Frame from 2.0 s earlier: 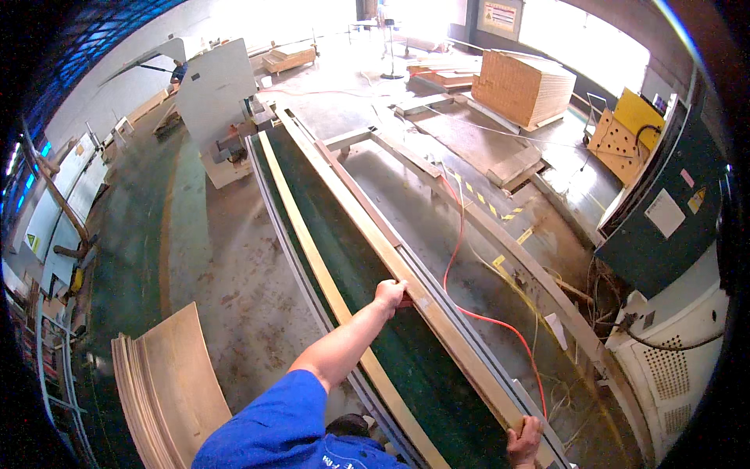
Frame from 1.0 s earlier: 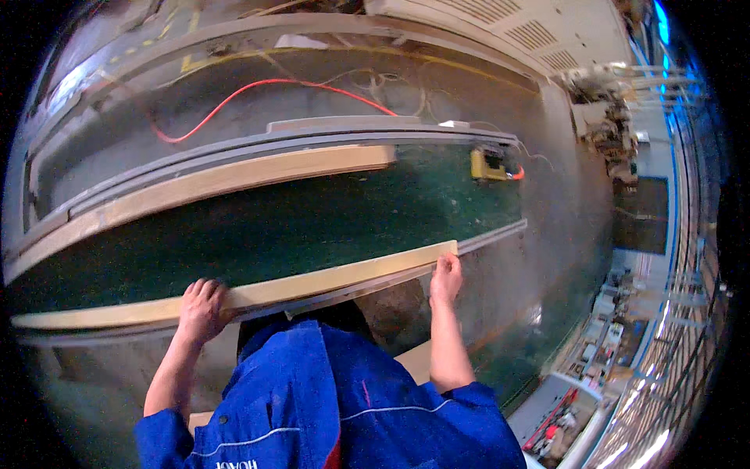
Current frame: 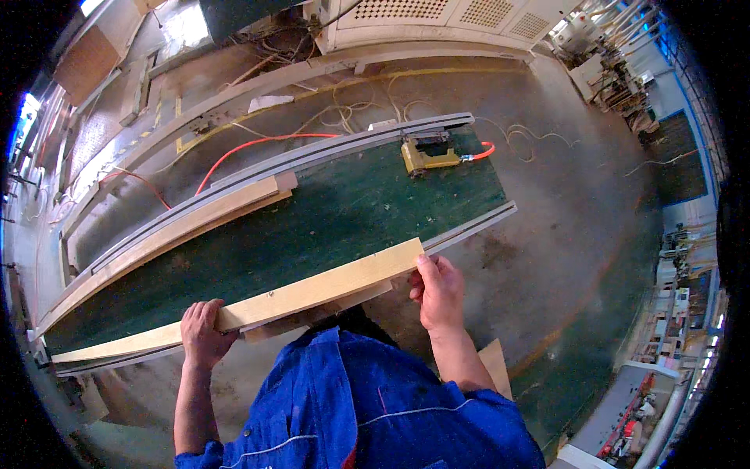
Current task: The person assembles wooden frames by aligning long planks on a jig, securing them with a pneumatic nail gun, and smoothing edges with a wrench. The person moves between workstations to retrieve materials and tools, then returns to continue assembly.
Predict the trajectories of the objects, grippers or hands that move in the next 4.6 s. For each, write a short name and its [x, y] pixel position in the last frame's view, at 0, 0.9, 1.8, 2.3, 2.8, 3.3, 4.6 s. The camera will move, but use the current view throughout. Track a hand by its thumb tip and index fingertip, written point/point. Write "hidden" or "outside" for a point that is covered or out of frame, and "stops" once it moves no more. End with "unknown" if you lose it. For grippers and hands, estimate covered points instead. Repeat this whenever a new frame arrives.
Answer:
long yellow-faced wooden plank: [234, 315] [198, 338] [212, 340] [198, 343] [215, 331] [246, 302] [262, 303]
yellow pneumatic nail gun: [427, 155] [427, 155] [427, 155] [427, 155] [427, 155] [423, 154] [405, 250]
left hand: [232, 329]/[218, 301] [255, 338]/[243, 312] [278, 329]/[279, 314] [282, 333]/[283, 316] [301, 332]/[278, 306] [353, 272]/[340, 251] [313, 239]/[281, 224]
right hand: [423, 254]/[418, 265] [451, 268]/[441, 272] [447, 282]/[439, 288] [445, 281]/[437, 287] [439, 270]/[432, 274] [447, 178]/[450, 156] [427, 260]/[427, 257]

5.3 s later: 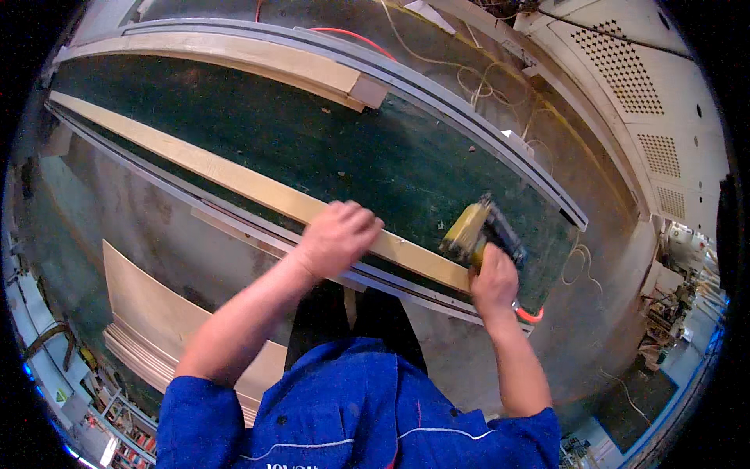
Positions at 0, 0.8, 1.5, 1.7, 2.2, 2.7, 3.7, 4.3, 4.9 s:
long yellow-faced wooden plank: [240, 179] [198, 158] [207, 168] [207, 167] [209, 165] [231, 179] [168, 205] [101, 205] [78, 307]
left hand: [367, 236]/[375, 219] [400, 247]/[394, 240] [398, 244]/[393, 236] [398, 244]/[393, 237] [398, 240]/[392, 234] [393, 240]/[388, 234] [334, 290]/[326, 273] [240, 277]/[257, 272] [168, 327]/[179, 317]
right hand: [479, 266]/[486, 248] [437, 276]/[455, 256] [433, 276]/[454, 256] [432, 276]/[453, 256] [431, 275]/[452, 255] [429, 277]/[451, 258] [448, 335]/[477, 312] [412, 366]/[424, 347] [311, 363]/[313, 345]

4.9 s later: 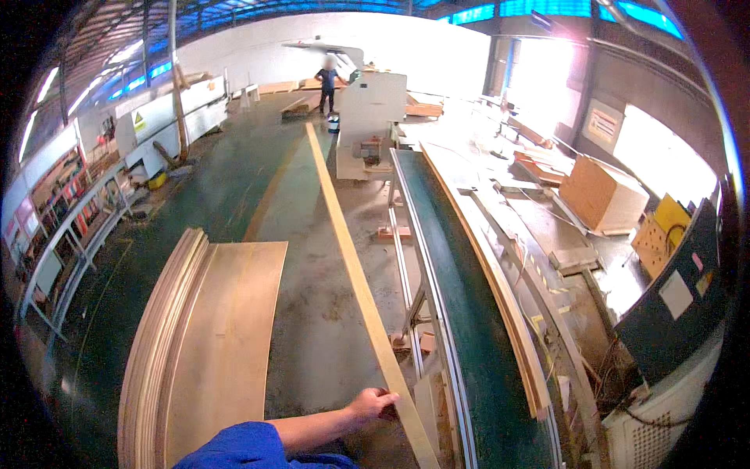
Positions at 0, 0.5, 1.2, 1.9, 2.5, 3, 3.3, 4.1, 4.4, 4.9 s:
long yellow-faced wooden plank: [361, 291] [263, 232] [268, 180] [269, 149] [277, 137] [276, 125] [287, 110] [304, 104] [306, 100] [311, 97]
left hand: [398, 393]/[398, 397] [310, 288]/[315, 293] [284, 194]/[285, 198] [281, 159]/[282, 161] [273, 152]/[275, 153] [272, 136]/[274, 138] [287, 116]/[286, 117] [300, 109]/[298, 111] [303, 103]/[302, 105] [311, 97]/[311, 99]
right hand: outside [393, 366]/[410, 358] [360, 208]/[367, 203] [332, 149]/[338, 149] [311, 126]/[315, 126] [299, 113]/[300, 110] [301, 103]/[301, 102] [304, 100]/[305, 99] [306, 99]/[307, 98] [339, 117]/[341, 117]

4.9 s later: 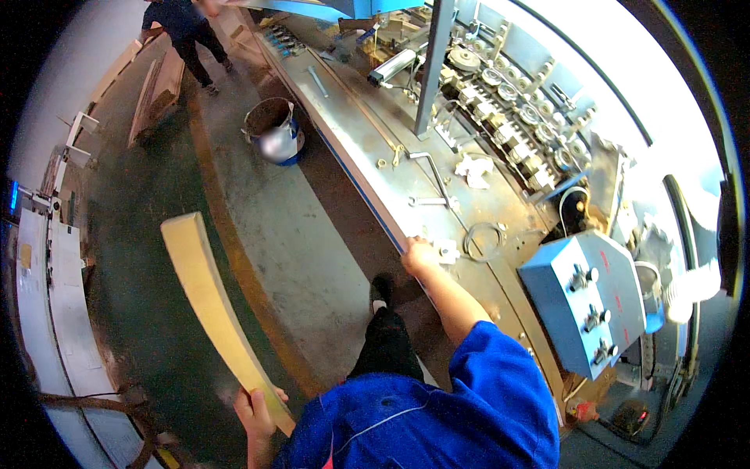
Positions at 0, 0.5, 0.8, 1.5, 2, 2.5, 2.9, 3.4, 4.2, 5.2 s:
long yellow-faced wooden plank: [234, 349] [227, 262] [241, 217] [229, 197] [219, 187] [207, 179] [220, 176] [233, 176] [237, 164] [231, 186]
steel open-end wrench: [431, 202] [436, 201] [435, 205] [222, 211] [206, 209] [206, 203] [220, 201] [209, 197] [216, 196] [238, 186]
left hand: [254, 387]/[263, 383] [246, 285]/[258, 294] [239, 239]/[244, 246] [226, 235]/[232, 216] [215, 223]/[223, 213] [206, 212]/[219, 207] [218, 215]/[224, 212] [239, 215]/[234, 209] [246, 204]/[236, 217] [219, 216]/[210, 208]
right hand: [407, 255]/[410, 248] [436, 209]/[437, 205] [439, 208]/[441, 204] [254, 235]/[264, 243] [231, 238]/[248, 248] [218, 227]/[237, 239] [235, 226]/[253, 227] [252, 219]/[267, 214] [253, 212]/[268, 212] [235, 205]/[245, 205]

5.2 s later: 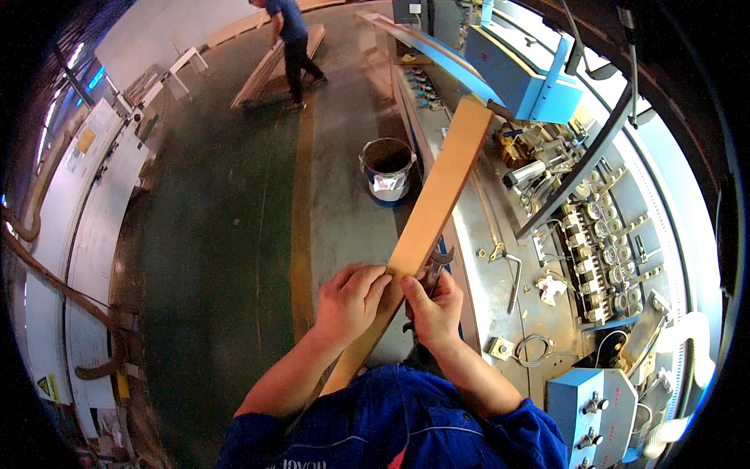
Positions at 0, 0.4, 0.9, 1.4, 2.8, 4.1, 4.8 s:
long yellow-faced wooden plank: [407, 260] [406, 262] [405, 266] [403, 268] [397, 271] stops
left hand: [384, 280]/[380, 270] [381, 279]/[378, 273] [378, 286]/[378, 277] [376, 286]/[376, 278] [373, 288]/[371, 284] stops
right hand: [405, 279]/[410, 280] [405, 283]/[411, 284] [405, 285]/[410, 285] [402, 288]/[407, 288] [394, 291]/[407, 296] stops

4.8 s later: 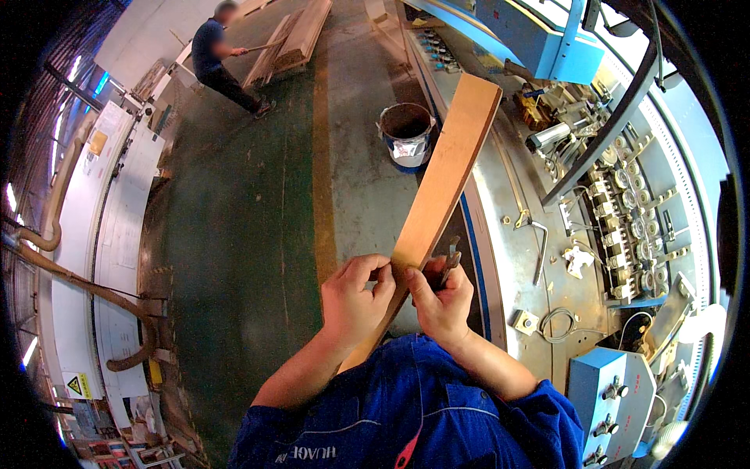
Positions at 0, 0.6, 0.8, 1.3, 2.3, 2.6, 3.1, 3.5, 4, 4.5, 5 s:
long yellow-faced wooden plank: [411, 249] [409, 249] [409, 250] [397, 249] [382, 326] [299, 422] [303, 398] [377, 260] [369, 270] stops
steel open-end wrench: [450, 264] [447, 265] [447, 266] [436, 264] [457, 247] [440, 232] [422, 248] [409, 260] [421, 233] [422, 316] [418, 260]
left hand: [388, 267]/[383, 262] [387, 267]/[382, 265] [387, 269]/[382, 266] [376, 268]/[371, 263] [409, 255]/[397, 253] [390, 246]/[380, 243] [382, 256]/[372, 246] [364, 268]/[355, 265] [366, 311]/[362, 294] [364, 303]/[353, 286] [359, 308]/[351, 291]
right hand: [411, 270]/[421, 273] [407, 273]/[422, 278] [407, 272]/[420, 277] [396, 272]/[411, 278] [427, 249]/[436, 236] [414, 237]/[416, 231] [389, 253]/[383, 243] [381, 269]/[387, 261] [389, 248]/[393, 248] [422, 336]/[416, 330] [409, 289]/[410, 288]

